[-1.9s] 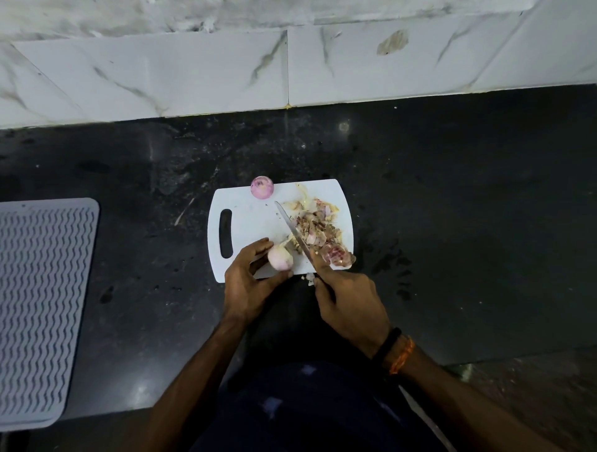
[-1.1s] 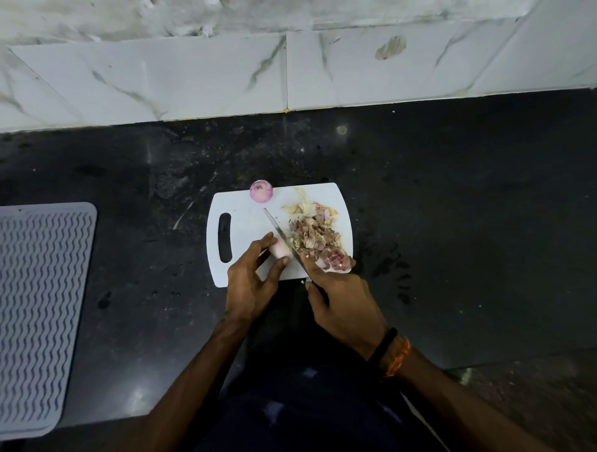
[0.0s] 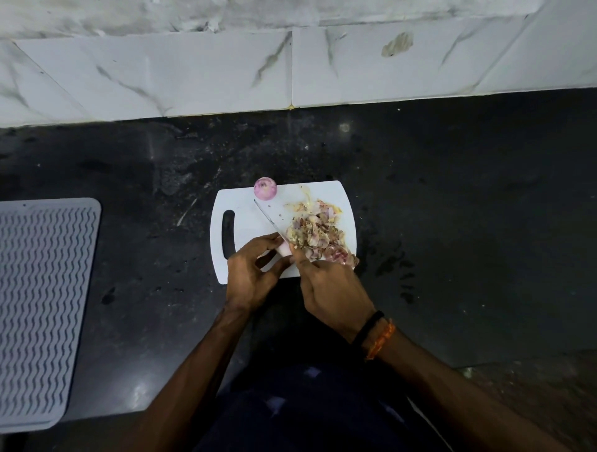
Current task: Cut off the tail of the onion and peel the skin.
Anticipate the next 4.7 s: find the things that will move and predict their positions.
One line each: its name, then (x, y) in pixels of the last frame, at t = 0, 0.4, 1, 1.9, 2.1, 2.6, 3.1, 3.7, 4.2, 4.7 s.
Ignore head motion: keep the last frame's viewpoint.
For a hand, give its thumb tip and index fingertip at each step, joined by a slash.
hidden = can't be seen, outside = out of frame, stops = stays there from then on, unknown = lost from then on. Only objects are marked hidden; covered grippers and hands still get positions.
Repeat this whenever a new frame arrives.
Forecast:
black-handled kitchen knife: (286, 240) (290, 241) (297, 251) (303, 246) (305, 247) (293, 252) (289, 248) (293, 246) (295, 248) (302, 255)
left hand: (292, 256)/(283, 243) (293, 257)/(287, 246) (293, 260)/(283, 245) (299, 270)/(285, 244) (294, 260)/(275, 242) (292, 263)/(277, 239) (290, 263)/(276, 242) (295, 257)/(281, 243) (293, 254)/(277, 238) (289, 261)/(271, 243)
right hand: (303, 270)/(293, 240) (304, 263)/(291, 233) (316, 285)/(306, 252) (315, 267)/(305, 240) (315, 268)/(306, 240) (308, 284)/(300, 251) (305, 279)/(297, 247) (307, 275)/(299, 242) (310, 280)/(304, 250) (316, 284)/(308, 253)

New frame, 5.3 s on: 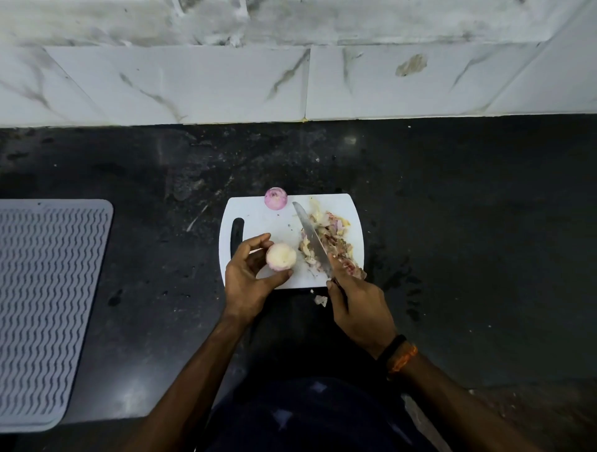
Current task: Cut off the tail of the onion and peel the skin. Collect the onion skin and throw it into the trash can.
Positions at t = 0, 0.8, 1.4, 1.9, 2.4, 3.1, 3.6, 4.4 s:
pale peeled onion: (281, 257) (247, 222) (252, 212) stops
black-handled kitchen knife: (324, 261) (326, 270) (326, 258) (331, 259) (335, 265) (340, 269) (371, 249) (393, 253)
left hand: (289, 274)/(267, 240) (261, 233)/(242, 213) (262, 232)/(241, 212) (322, 270)/(324, 262) (310, 209)/(320, 207) (302, 227)/(311, 230) (305, 240)/(308, 235) (327, 289)/(300, 239)
right hand: (331, 281)/(331, 252) (330, 292)/(329, 275) (334, 295)/(336, 270) (337, 300)/(332, 273) (341, 299)/(337, 272) (347, 300)/(345, 279) (365, 277)/(375, 255) (396, 264)/(400, 253)

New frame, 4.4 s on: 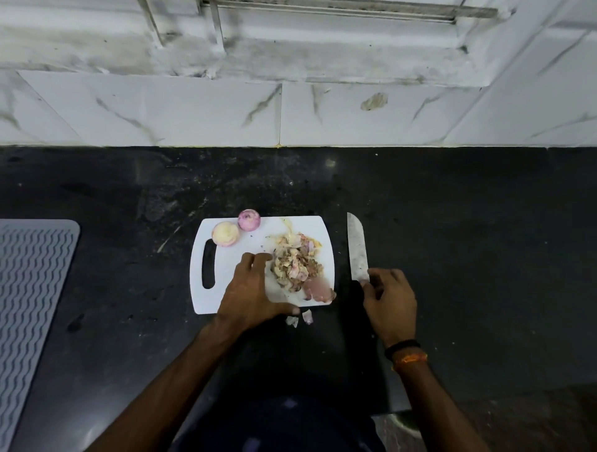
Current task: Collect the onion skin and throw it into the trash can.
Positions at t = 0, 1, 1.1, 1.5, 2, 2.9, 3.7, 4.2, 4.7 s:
black-handled kitchen knife: (360, 273) (360, 259) stops
pile of onion skins: (298, 265) (298, 265) (293, 259) (295, 263) (293, 267) (298, 263) (296, 261) (290, 260) (287, 256)
left hand: (297, 310)/(271, 259) (287, 294)/(286, 287) (286, 272)/(283, 266) (272, 254)/(269, 245) (279, 265)/(278, 251) (294, 293)/(279, 233) (290, 293)/(275, 229) (291, 286)/(275, 236) (294, 274)/(279, 244)
right hand: (364, 284)/(368, 273) (298, 289)/(292, 284) (301, 270)/(295, 262) (320, 233)/(305, 224) (300, 249)/(288, 240) (310, 289)/(306, 229) (306, 286)/(308, 221) (302, 285)/(294, 235) (293, 288)/(293, 233)

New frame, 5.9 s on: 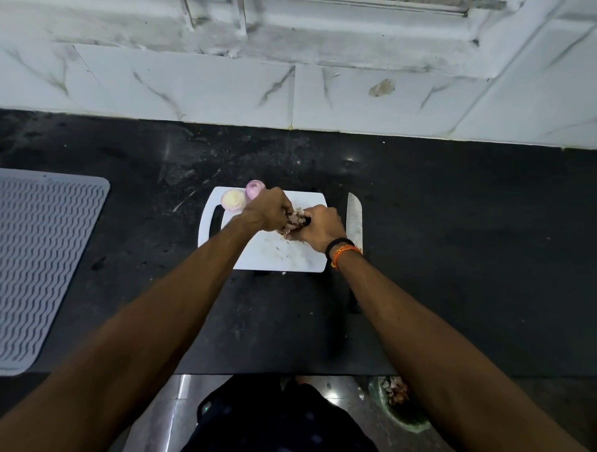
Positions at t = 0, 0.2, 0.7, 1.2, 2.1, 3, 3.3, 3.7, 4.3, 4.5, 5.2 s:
pile of onion skins: (296, 222) (302, 226) (350, 241) (475, 346) (415, 391) (399, 390) stops
left hand: (282, 221)/(287, 215) (286, 223)/(290, 222) (348, 238)/(342, 236) (500, 369)/(495, 366) (418, 398)/(427, 398) (423, 372)/(418, 384) (424, 370)/(419, 385) (457, 416)/(467, 425) (508, 399)/(515, 399) (435, 334)/(446, 334) (260, 241)/(264, 228)
right hand: (283, 234)/(295, 228) (285, 238)/(298, 232) (331, 252)/(344, 249) (480, 373)/(490, 386) (427, 408)/(431, 411) (433, 403)/(430, 401) (434, 414)/(433, 407) (473, 427)/(471, 416) (530, 392)/(520, 378) (457, 331)/(446, 318) (307, 238)/(295, 232)

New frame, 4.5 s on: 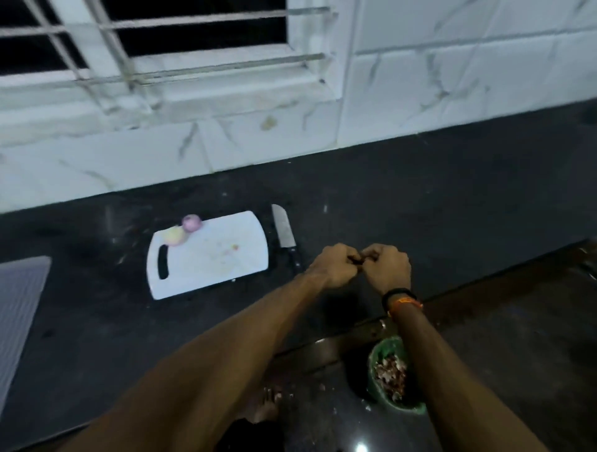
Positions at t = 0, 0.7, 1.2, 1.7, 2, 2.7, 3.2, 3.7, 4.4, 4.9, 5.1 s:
pinch of small onion scraps: (229, 252) (229, 252) (229, 252) (229, 252) (223, 262) stops
left hand: (353, 270)/(362, 268) (202, 258)/(204, 248) (202, 263)/(207, 241) (187, 255)/(186, 237) (197, 264)/(202, 244) (199, 270)/(209, 249) (207, 268)/(208, 249) (213, 273)/(208, 248) (208, 266)/(205, 246) (198, 263)/(205, 245) (197, 260)/(203, 245)
right hand: (369, 263)/(360, 258) (242, 242)/(231, 242) (229, 256)/(223, 252) (206, 246)/(198, 234) (236, 270)/(222, 263) (236, 262)/(229, 261) (236, 278)/(232, 278) (235, 278)/(232, 278) (233, 251)/(232, 253) (234, 257)/(224, 255) (228, 262)/(224, 258)

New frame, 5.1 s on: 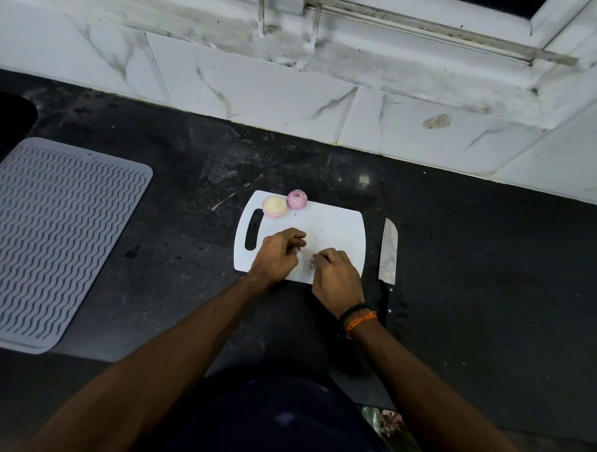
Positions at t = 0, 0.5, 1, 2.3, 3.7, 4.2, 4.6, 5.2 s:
pinch of small onion scraps: (314, 264) (310, 269) (316, 267) (392, 315) (419, 434) hidden hidden hidden
left hand: (290, 251)/(302, 236) (296, 251)/(306, 238) (293, 250)/(302, 238) (382, 309)/(396, 305) (427, 415)/(425, 428) (427, 409)/(422, 430) (441, 415)/(434, 432) outside
right hand: (320, 270)/(317, 261) (316, 286)/(313, 279) (317, 269)/(314, 265) (396, 322)/(401, 314) (424, 437)/(425, 437) (427, 445)/(431, 433) (427, 440)/(432, 435) outside

